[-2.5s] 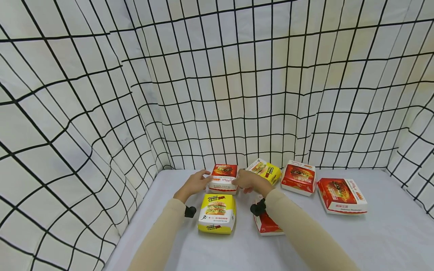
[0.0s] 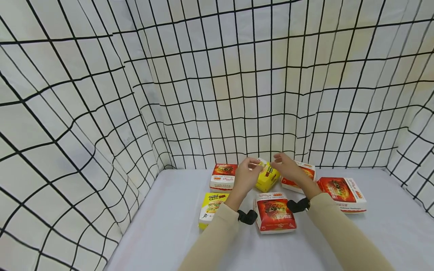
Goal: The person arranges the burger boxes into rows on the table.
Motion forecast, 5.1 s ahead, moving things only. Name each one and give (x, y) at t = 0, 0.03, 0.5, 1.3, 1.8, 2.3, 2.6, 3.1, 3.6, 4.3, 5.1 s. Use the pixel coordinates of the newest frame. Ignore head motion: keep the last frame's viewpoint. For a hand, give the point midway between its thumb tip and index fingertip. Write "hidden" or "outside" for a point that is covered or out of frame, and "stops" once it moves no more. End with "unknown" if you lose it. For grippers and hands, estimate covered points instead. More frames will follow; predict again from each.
red and white burger box: (299, 177) (299, 177) (299, 176) (307, 175) stops
left hand: (252, 164) (252, 164) (249, 171) (248, 175) (250, 174) (250, 173) (249, 173) (248, 172) (247, 172) (246, 176) (249, 173)
right hand: (263, 160) (263, 160) (263, 163) (265, 169) (268, 172) (269, 175) (270, 174) (270, 176) (272, 172) (269, 175) (269, 168)

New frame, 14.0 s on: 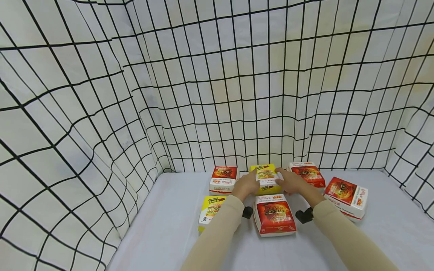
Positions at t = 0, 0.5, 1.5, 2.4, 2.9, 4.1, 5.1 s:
left hand: (249, 175) (249, 176) (249, 177) (256, 177) (257, 199) (253, 207) (253, 209)
right hand: (265, 177) (266, 178) (267, 179) (276, 189) (280, 202) (277, 206) (277, 207)

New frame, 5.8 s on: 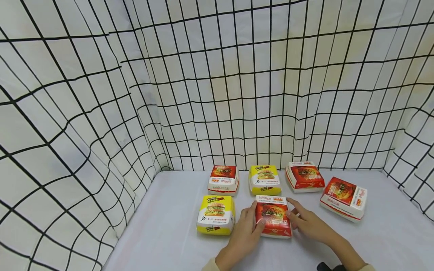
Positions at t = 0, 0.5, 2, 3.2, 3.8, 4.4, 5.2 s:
right hand: (277, 205) (277, 204) (281, 214) (277, 210) (277, 210) (278, 204) (276, 209)

